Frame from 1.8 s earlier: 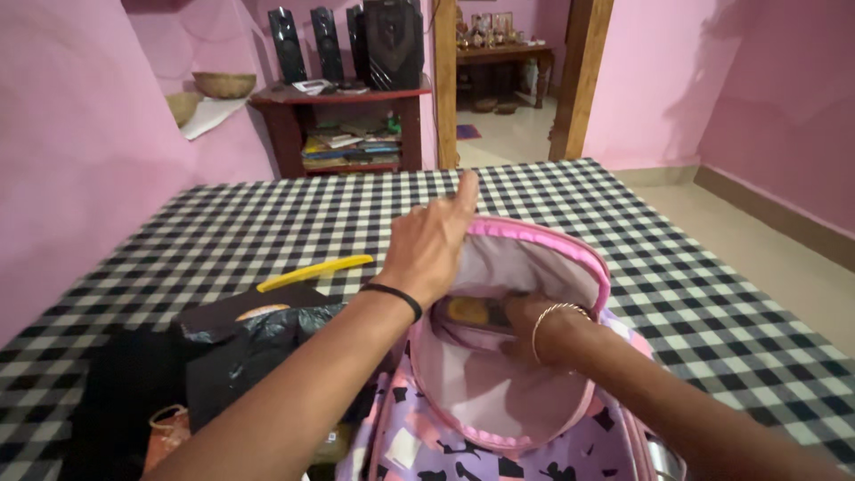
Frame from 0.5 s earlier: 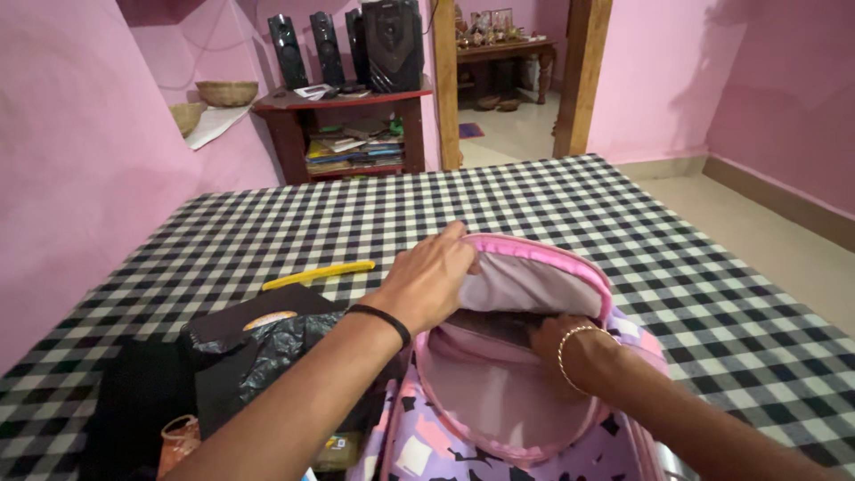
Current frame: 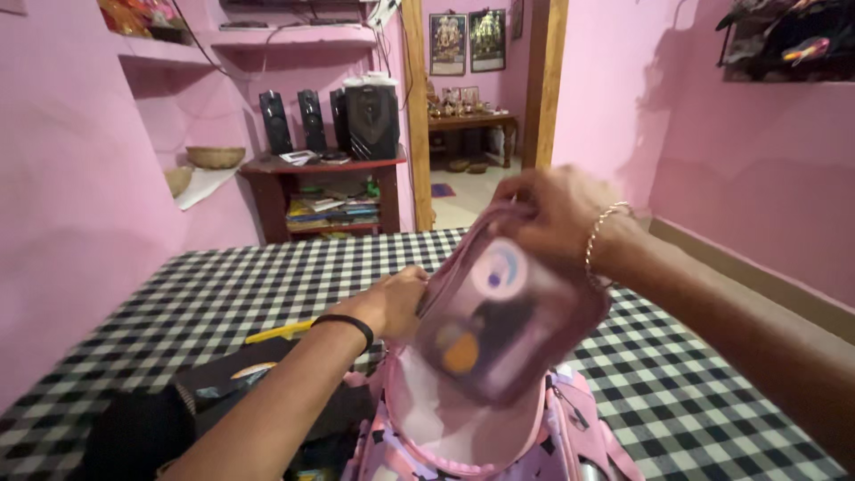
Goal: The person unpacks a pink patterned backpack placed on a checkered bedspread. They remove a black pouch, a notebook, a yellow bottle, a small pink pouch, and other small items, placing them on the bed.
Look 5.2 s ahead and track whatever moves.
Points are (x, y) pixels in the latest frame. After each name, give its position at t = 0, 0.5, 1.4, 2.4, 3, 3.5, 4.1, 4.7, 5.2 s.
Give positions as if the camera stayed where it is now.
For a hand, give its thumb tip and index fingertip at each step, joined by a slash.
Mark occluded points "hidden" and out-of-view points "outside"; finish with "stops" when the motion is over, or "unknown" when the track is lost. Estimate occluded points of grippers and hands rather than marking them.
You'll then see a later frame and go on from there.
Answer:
pink and purple patterned backpack: (481, 434) (456, 464) stops
translucent pink zip pouch: (505, 307) (487, 182) (257, 271) (367, 165) (369, 166) (368, 314) (431, 442) (455, 448) (450, 456)
yellow and blue round jar: (458, 351) (408, 185) hidden hidden hidden (353, 270) (423, 407) (458, 414) (397, 358)
small white cream jar: (500, 270) (515, 140) (305, 233) (381, 163) (369, 196) hidden hidden hidden hidden
left hand: (429, 331)/(436, 297) (433, 126)/(436, 166) (226, 242)/(187, 289) (267, 107)/(334, 143) (278, 106)/(336, 123) (339, 231)/(342, 222) (385, 406)/(398, 355) (462, 427)/(442, 370) (408, 385)/(409, 334)
right hand: (501, 228)/(499, 217) (569, 86)/(579, 89) (335, 270)/(362, 237) (484, 21)/(464, 2) (459, 13)/(447, 72) (379, 198)/(385, 188) (440, 361)/(444, 358) (471, 413)/(458, 382) (482, 385)/(458, 379)

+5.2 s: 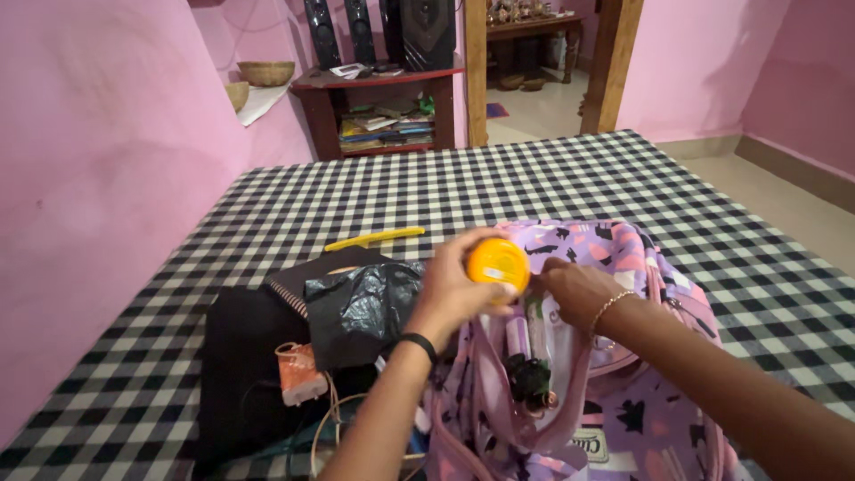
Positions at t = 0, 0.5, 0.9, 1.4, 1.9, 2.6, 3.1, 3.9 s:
translucent pink zip pouch: (532, 367) (550, 360) (540, 365) (515, 361) (534, 379) (526, 384) (503, 370) (537, 380)
yellow and blue round jar: (497, 267) (394, 276) (403, 336) stops
black hair clip: (529, 377) (529, 377) (529, 377) (525, 390) (513, 316) (359, 347) stops
small white cream jar: hidden hidden hidden hidden hidden hidden (501, 423) (383, 308)
left hand: (506, 295)/(504, 244) (390, 291)/(383, 251) (482, 284)/(488, 268) (516, 373)/(514, 351) (502, 314)/(502, 304) (513, 286)/(515, 292) (509, 363)/(501, 356) (376, 289)/(333, 285)
right hand: (568, 302)/(541, 295) (560, 307)/(536, 290) (534, 307)/(523, 292) (546, 343)/(518, 299) (555, 352)/(530, 313) (515, 350)/(510, 326) (536, 360)/(501, 310) (543, 352)/(516, 300)

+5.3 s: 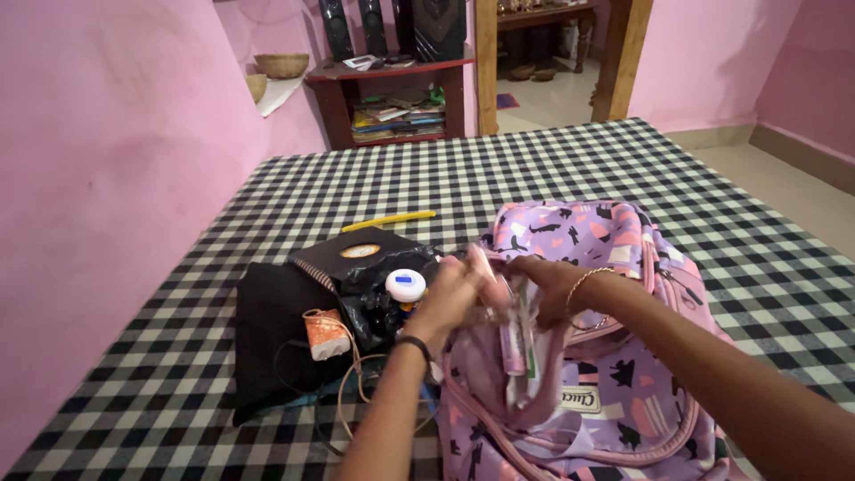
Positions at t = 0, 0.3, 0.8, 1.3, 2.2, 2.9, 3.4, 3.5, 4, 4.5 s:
translucent pink zip pouch: (524, 341) (538, 340) (533, 356) (496, 328) (517, 341) (503, 340) (510, 348) (510, 348) (527, 343) (512, 341)
rose gold cosmetic tube: (488, 278) (469, 316) (415, 427) stops
small dark pink bottle: hidden hidden hidden hidden (378, 351) (414, 398) stops
lilac-pink powder bottle: (512, 347) (512, 347) (512, 347) (512, 347) (512, 347) (510, 352) (499, 285) (474, 256) (426, 318) (389, 364)
left hand: (481, 251)/(499, 282) (383, 299)/(384, 297) (542, 302)/(525, 272) (516, 383)/(503, 368) (400, 313)/(373, 290) (513, 335)/(497, 321) (504, 251)/(500, 275) (469, 223)/(496, 256) (410, 270)/(363, 265) (515, 330)/(507, 311)
right hand: (544, 328)/(508, 271) (553, 326)/(519, 281) (544, 326)/(512, 271) (533, 313)/(501, 280) (533, 317)/(500, 283) (539, 321)/(507, 285) (545, 315)/(516, 262) (544, 313)/(513, 249) (542, 311)/(513, 259) (558, 338)/(516, 266)

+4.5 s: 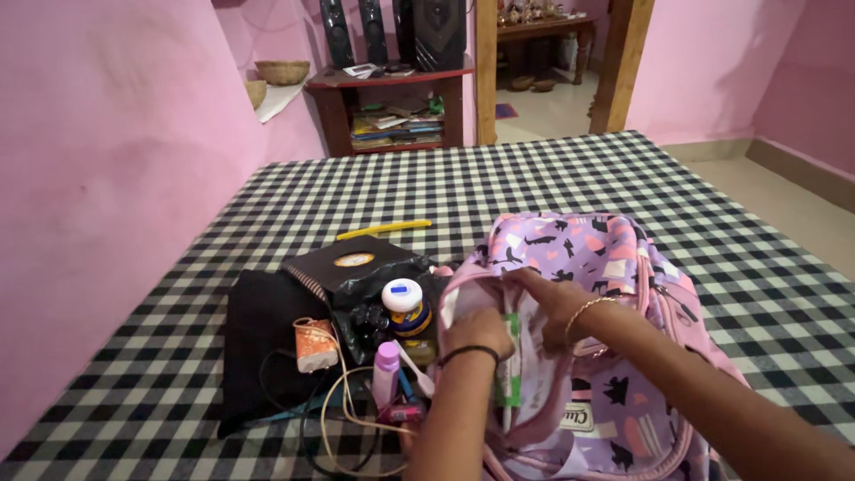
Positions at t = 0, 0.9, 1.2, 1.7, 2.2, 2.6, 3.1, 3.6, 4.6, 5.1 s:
translucent pink zip pouch: (505, 354) (530, 371) (540, 365) (511, 356) (503, 301) (506, 263) (476, 292) (494, 294) (560, 259) (613, 230)
green-white packet and teal-capped tube: (509, 361) (464, 318) (377, 327) (356, 357) stops
left hand: (508, 342)/(501, 323) (484, 316)/(480, 306) (396, 324)/(362, 302) (502, 321)/(454, 274) (459, 269)/(442, 253) (457, 198)/(438, 198) (488, 233)/(495, 204) (503, 250)/(500, 215) (539, 215)/(515, 199) (606, 210)/(583, 186)
right hand: (551, 351)/(511, 278) (555, 354)/(523, 275) (559, 358)/(527, 275) (514, 325)/(494, 259) (527, 280)/(502, 192) (548, 234)/(532, 170) (516, 207)/(522, 213) (524, 191)/(537, 197) (540, 158)/(551, 163) (692, 171)/(707, 184)

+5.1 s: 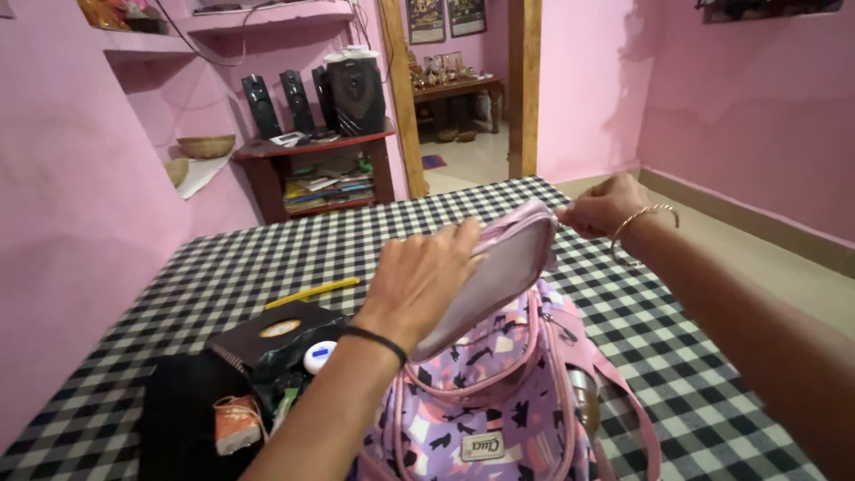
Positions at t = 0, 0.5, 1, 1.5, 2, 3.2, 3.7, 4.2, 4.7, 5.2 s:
pink and purple patterned backpack: (481, 401) (481, 401) (481, 401) (481, 401) (481, 401) (432, 325) (470, 371) (482, 388) (475, 373) (486, 369)
translucent pink zip pouch: (488, 274) (551, 289) (425, 264) (273, 349) (290, 329) stops
left hand: (480, 259)/(460, 241) (490, 275)/(486, 230) (398, 256)/(435, 251) (332, 315)/(336, 317) (452, 377)/(451, 338) (448, 238)/(449, 222) (424, 284)/(406, 294) (428, 305)/(407, 305) (423, 359)/(417, 328) (412, 335)/(418, 329)
right hand: (558, 214)/(572, 223) (557, 271)/(533, 241) (453, 278)/(433, 250) (506, 310)/(517, 268) (508, 374)/(475, 322) (474, 341)/(467, 313) (460, 414)/(463, 412) (511, 459)/(497, 469) (441, 348)/(418, 347) (439, 352)/(435, 318)

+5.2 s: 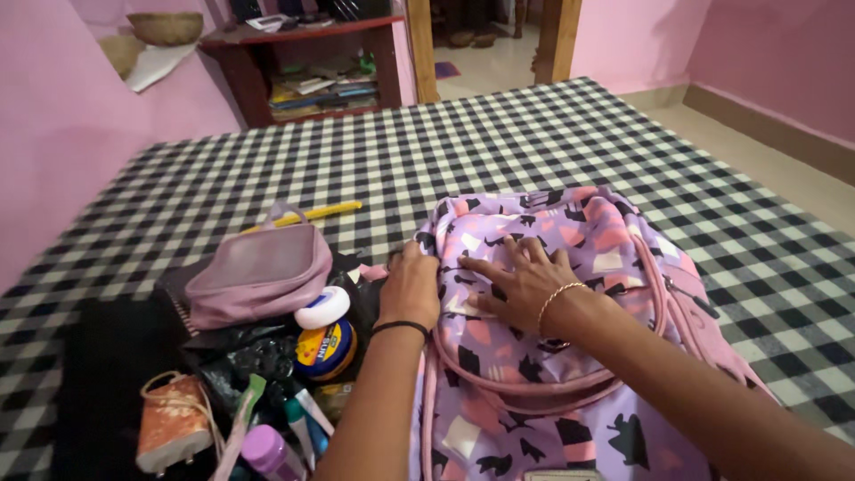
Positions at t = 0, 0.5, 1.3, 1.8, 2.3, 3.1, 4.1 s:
pink and purple patterned backpack: (554, 347) (550, 355) (561, 357) (561, 358) (557, 360) (538, 363) (530, 364)
left hand: (430, 278)/(438, 270) (444, 281)/(441, 290) (425, 286)/(428, 280) (441, 370)/(427, 332) (452, 337)/(409, 320) (407, 293)/(400, 283) (642, 348)/(610, 295)
right hand: (470, 305)/(463, 259) (471, 317)/(465, 268) (442, 260)/(453, 258) (444, 266)/(472, 256) (448, 368)/(484, 336) (637, 346)/(652, 353) (669, 282)/(662, 276)

